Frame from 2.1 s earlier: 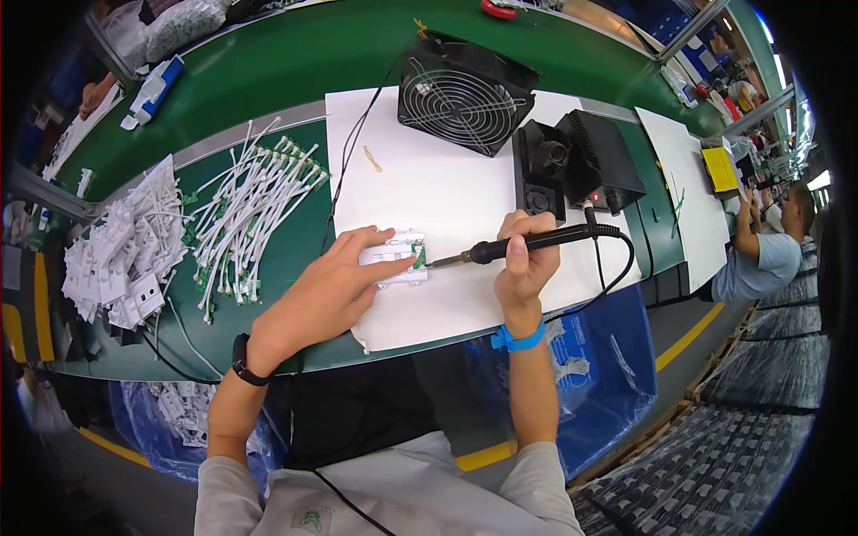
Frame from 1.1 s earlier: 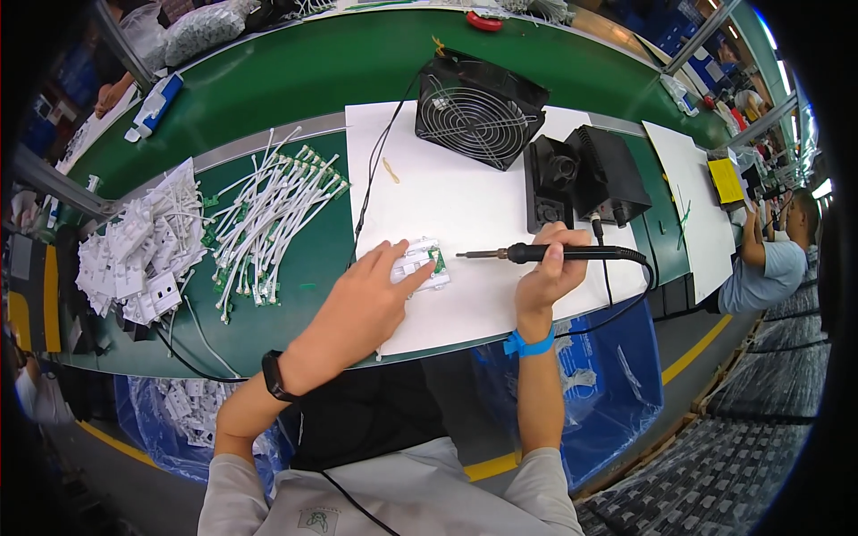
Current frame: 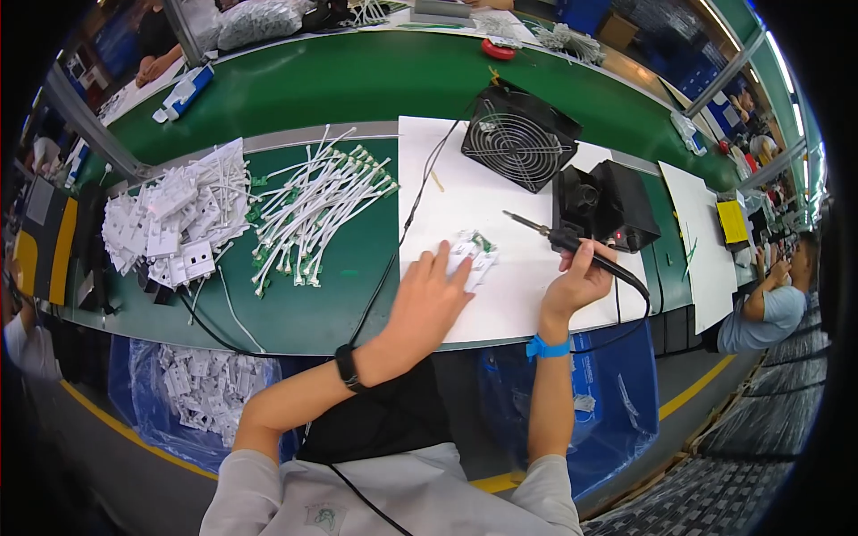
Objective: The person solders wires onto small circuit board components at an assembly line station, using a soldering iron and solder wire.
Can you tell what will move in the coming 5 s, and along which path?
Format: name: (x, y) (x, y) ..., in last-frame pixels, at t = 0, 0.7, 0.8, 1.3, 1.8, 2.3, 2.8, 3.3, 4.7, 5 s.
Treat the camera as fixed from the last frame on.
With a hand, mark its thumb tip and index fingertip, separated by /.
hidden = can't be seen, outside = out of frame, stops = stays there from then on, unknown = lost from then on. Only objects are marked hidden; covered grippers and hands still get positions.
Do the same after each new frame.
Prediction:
black soldering iron: (566, 243) (549, 256) (549, 255) (549, 256) (564, 258) (567, 260) (565, 259) (564, 262) (599, 204) (598, 200)
white plastic housing with circuit board: (468, 260) (488, 251) (487, 251) (489, 251) (488, 250) (487, 251) (487, 252) (486, 252) hidden (488, 253)
left hand: (465, 294)/(467, 260) (486, 287)/(484, 256) stops
right hand: (588, 241)/(581, 240) (554, 244)/(556, 254) (551, 244)/(555, 253) (550, 244)/(552, 256) (579, 253)/(577, 258) (575, 249)/(574, 256) (567, 245)/(570, 251) (574, 250)/(573, 258) (602, 197)/(605, 205) (598, 191)/(602, 199)

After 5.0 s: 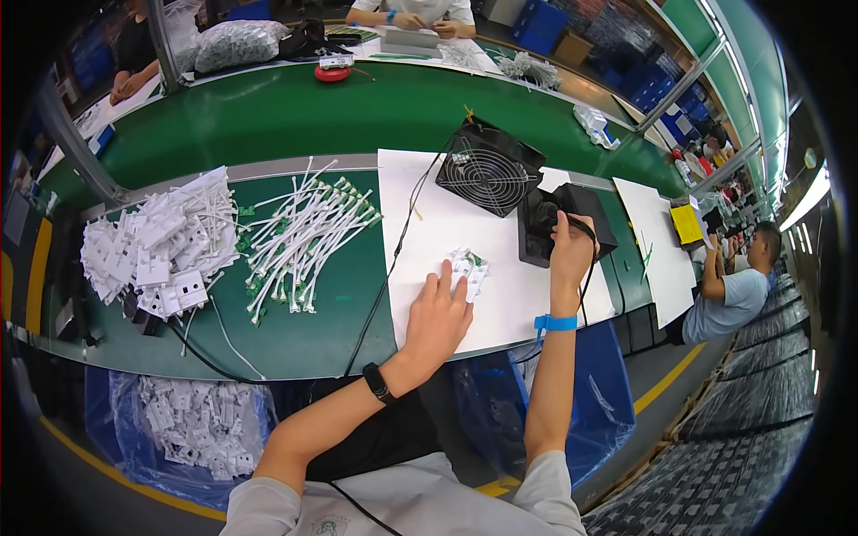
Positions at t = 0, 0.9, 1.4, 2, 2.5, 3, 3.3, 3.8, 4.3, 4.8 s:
right hand: (560, 212)/(564, 218) (481, 145)/(503, 132) (487, 136)/(506, 124) (483, 143)/(505, 129) (486, 141)/(508, 129) (489, 137)/(513, 131) (490, 136)/(515, 132) (484, 145)/(509, 127) (471, 223)/(479, 217) (547, 256)/(541, 261)

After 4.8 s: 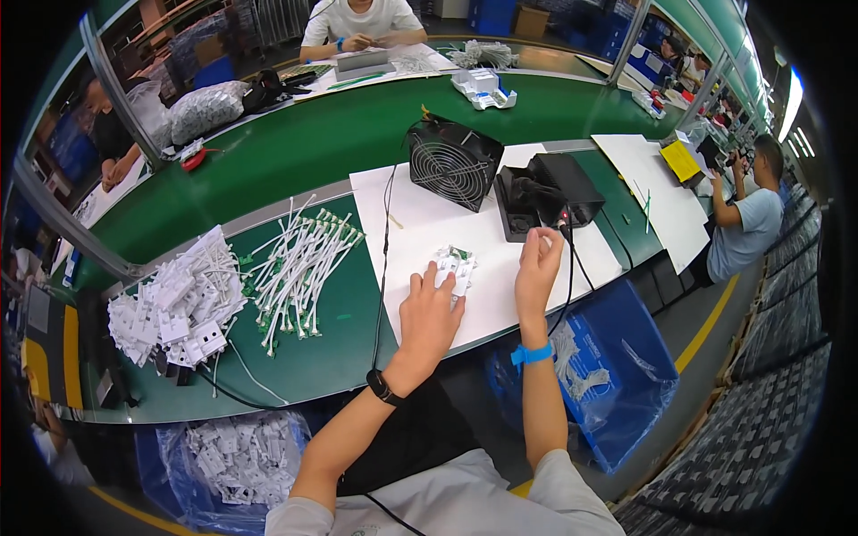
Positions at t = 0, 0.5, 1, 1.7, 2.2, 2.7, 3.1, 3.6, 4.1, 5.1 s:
left hand: (459, 301)/(447, 277) (457, 285)/(445, 272) (454, 293)/(440, 278) (452, 293)/(441, 277) (458, 296)/(445, 275) (460, 296)/(449, 282) (464, 299)/(451, 278) (460, 298)/(447, 282) (459, 300)/(445, 283) (443, 296)/(433, 260)
right hand: (531, 232)/(527, 238) (509, 234)/(511, 258) (488, 237)/(493, 256) (445, 144)/(468, 131) (451, 139)/(472, 128) (457, 127)/(474, 116) (457, 128)/(475, 117) (510, 237)/(536, 229) (511, 244)/(534, 237) (466, 281)/(468, 263)

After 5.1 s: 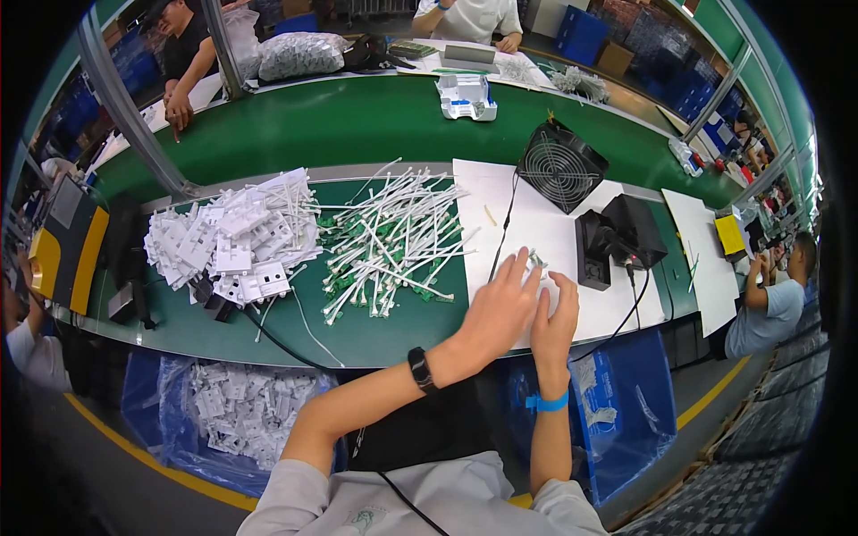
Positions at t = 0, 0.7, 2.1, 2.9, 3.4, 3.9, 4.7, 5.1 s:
white plastic housing with circuit board: (539, 279) (526, 271) (526, 271) (534, 274) (559, 269) (523, 174) (302, 124) (302, 124)
white plastic housing: hidden hidden hidden hidden hidden hidden (287, 180) (252, 201)
left hand: (525, 298)/(527, 263) (418, 233)/(410, 230) (405, 252)/(392, 200) (525, 287)/(519, 261) (536, 289)/(546, 232) (501, 208)/(498, 141) (302, 190)/(274, 179) (259, 217)/(233, 195)
right hand: (547, 290)/(552, 274) (544, 300)/(544, 288) (539, 299)/(544, 286) (552, 284)/(561, 266) (571, 282)/(578, 266) (570, 289)/(571, 273) (567, 300)/(561, 289) (399, 259)/(399, 253)

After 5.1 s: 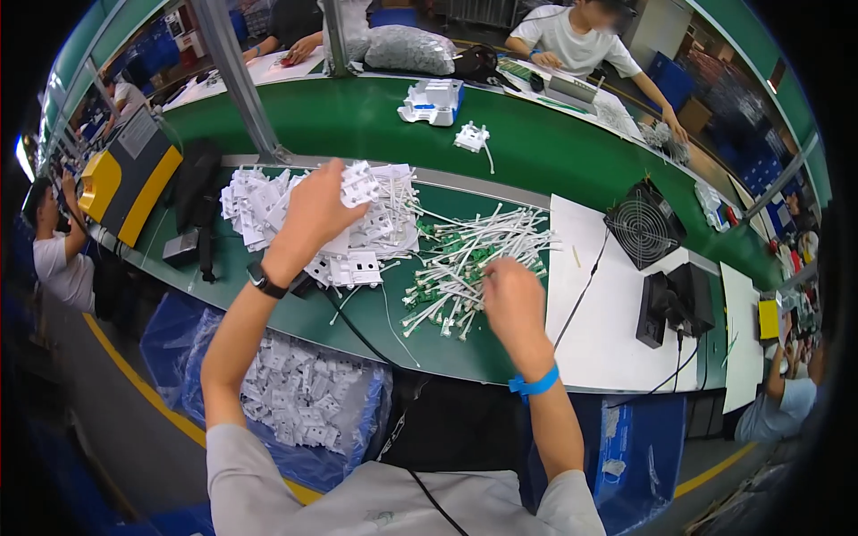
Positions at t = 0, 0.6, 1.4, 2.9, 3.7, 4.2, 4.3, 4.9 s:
white plastic housing: (357, 185) (421, 234) (469, 249) (508, 312) (501, 289) (564, 297) (568, 302) (602, 350)
white wire with green circuit board: hidden (535, 282) (585, 280) (543, 318) (527, 299) (565, 313) (568, 327) (568, 392)
left hand: (361, 203)/(338, 174) (436, 242)/(418, 224) (474, 249)/(463, 233) (516, 317)/(516, 286) (516, 278)/(504, 272) (577, 289)/(567, 278) (583, 299)/(573, 284) (598, 362)/(599, 332)
right hand: (492, 278)/(493, 272) (535, 285)/(539, 282) (615, 275)/(604, 266) (541, 300)/(537, 288) (539, 322)/(541, 316) (550, 349)/(558, 322) (582, 358)/(588, 339) (675, 300)/(676, 301)

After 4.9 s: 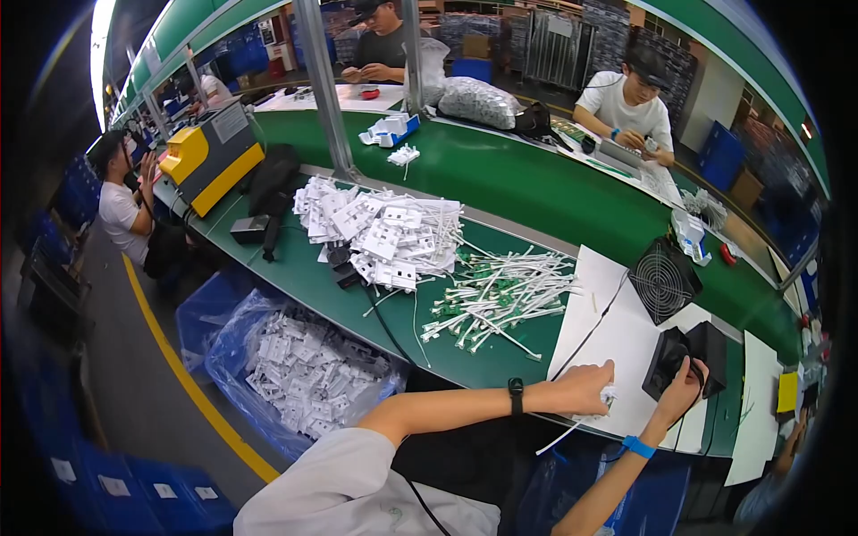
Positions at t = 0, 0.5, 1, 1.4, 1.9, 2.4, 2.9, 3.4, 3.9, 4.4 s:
black soldering iron: (686, 362) (690, 361) (691, 363) (690, 368) (690, 368) (703, 388) (667, 396) (656, 405) stops
white plastic housing: (606, 395) (619, 391) (609, 388) (616, 395) (638, 422) (630, 419) (598, 381) stops
white wire with green circuit board: (566, 431) (589, 410) (610, 388) (619, 396) (641, 423) (635, 418) (606, 383) stops
left hand: (600, 406)/(607, 378) (613, 398)/(621, 376) (609, 390)/(614, 373) (615, 394)/(619, 378) (638, 423)/(643, 405) (631, 416)/(635, 397) (599, 384)/(603, 371) stops
right hand: (689, 359)/(691, 361) (692, 357)/(694, 360) (689, 356)/(690, 358) (688, 360)/(690, 364) (688, 356)/(688, 363) (702, 384)/(706, 382) (678, 392)/(674, 391) (669, 401)/(663, 404) stops

